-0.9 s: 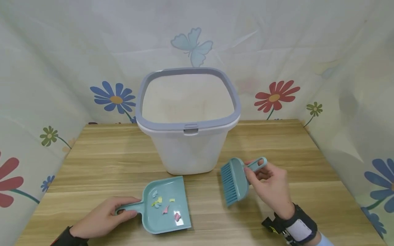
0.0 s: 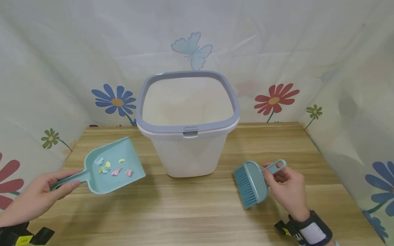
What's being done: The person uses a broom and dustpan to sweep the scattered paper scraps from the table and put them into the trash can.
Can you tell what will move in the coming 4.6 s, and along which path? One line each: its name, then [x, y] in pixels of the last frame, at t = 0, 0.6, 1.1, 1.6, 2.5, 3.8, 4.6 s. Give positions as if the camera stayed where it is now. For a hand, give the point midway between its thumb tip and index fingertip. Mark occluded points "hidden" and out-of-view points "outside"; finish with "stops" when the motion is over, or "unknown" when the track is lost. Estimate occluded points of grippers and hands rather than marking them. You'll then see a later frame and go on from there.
teal dustpan: [112, 166] [92, 114] [105, 79] [150, 73] [182, 86] [98, 119] [136, 184]
bunch of colored paper scraps: [113, 168] [92, 118] [101, 89] [150, 88] [186, 115] hidden hidden
left hand: [90, 174] [69, 129] [81, 99] [126, 89] [157, 95] [84, 142] [118, 197]

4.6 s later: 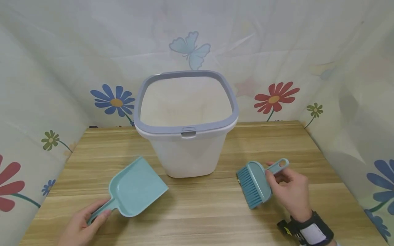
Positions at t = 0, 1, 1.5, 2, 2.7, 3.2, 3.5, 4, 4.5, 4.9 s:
teal dustpan: [136, 187] [175, 210] [181, 206] [182, 207] [181, 213] [187, 213] [186, 213] [145, 203] [88, 139] [92, 80]
teal hand brush: [257, 182] [188, 199] [188, 202] [190, 204] [193, 206] [218, 189] [211, 199] [229, 190] [238, 196] [239, 196]
yellow paper scrap: hidden [202, 193] [202, 193] [202, 193] [202, 193] [202, 193] [188, 205] [140, 201] [83, 141] [87, 107]
left hand: [118, 201] [170, 217] [173, 224] [171, 222] [169, 218] [168, 219] [168, 218] [124, 206] [64, 154] [66, 103]
right hand: [268, 167] [183, 205] [167, 225] [169, 227] [193, 220] [224, 188] [220, 184] [240, 174] [249, 177] [250, 177]

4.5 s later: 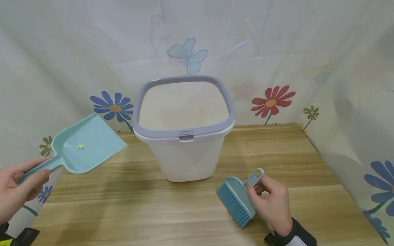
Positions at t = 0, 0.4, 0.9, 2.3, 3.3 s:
teal dustpan: [86, 145] [92, 86] [157, 75] [97, 151] hidden
yellow paper scrap: [81, 146] [86, 112] [155, 104] hidden hidden
left hand: [62, 160] [66, 108] [133, 97] [82, 176] unknown

